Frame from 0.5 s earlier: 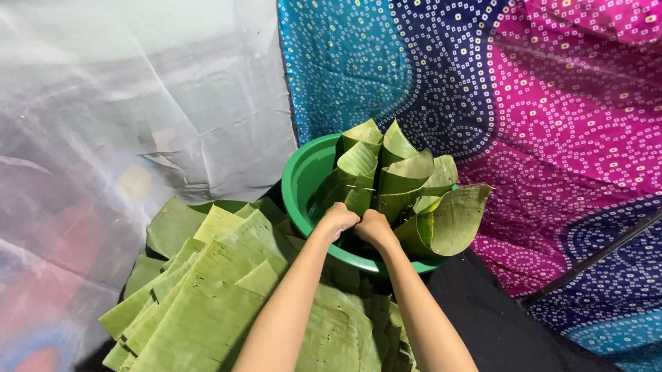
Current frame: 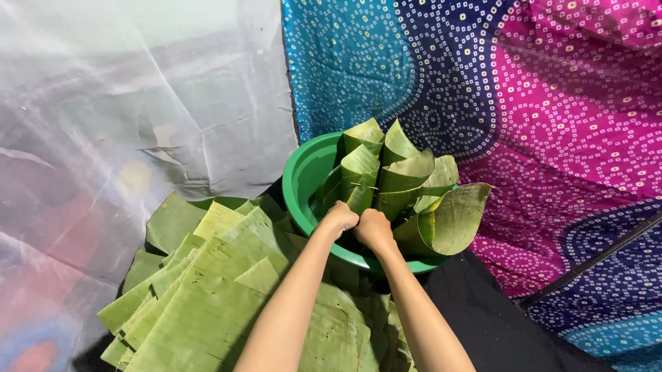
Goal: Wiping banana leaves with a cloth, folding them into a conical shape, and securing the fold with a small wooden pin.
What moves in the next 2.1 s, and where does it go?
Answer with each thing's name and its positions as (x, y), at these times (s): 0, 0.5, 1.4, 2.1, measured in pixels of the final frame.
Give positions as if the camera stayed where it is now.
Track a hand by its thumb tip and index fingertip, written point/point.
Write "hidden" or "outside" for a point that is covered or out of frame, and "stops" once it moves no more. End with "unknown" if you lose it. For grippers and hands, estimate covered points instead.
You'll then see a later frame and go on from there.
folded banana leaf cone: (359, 180) (344, 179) (341, 201) (341, 201)
flat banana leaf sheet: (321, 337) (321, 337) (321, 337) (274, 344)
left hand: (348, 227)/(338, 209) (346, 213)/(328, 189) (197, 326)/(188, 296) (172, 349)/(166, 336)
right hand: (358, 223)/(365, 230) (360, 217)/(371, 216) (350, 340)/(354, 324) (340, 359)/(366, 365)

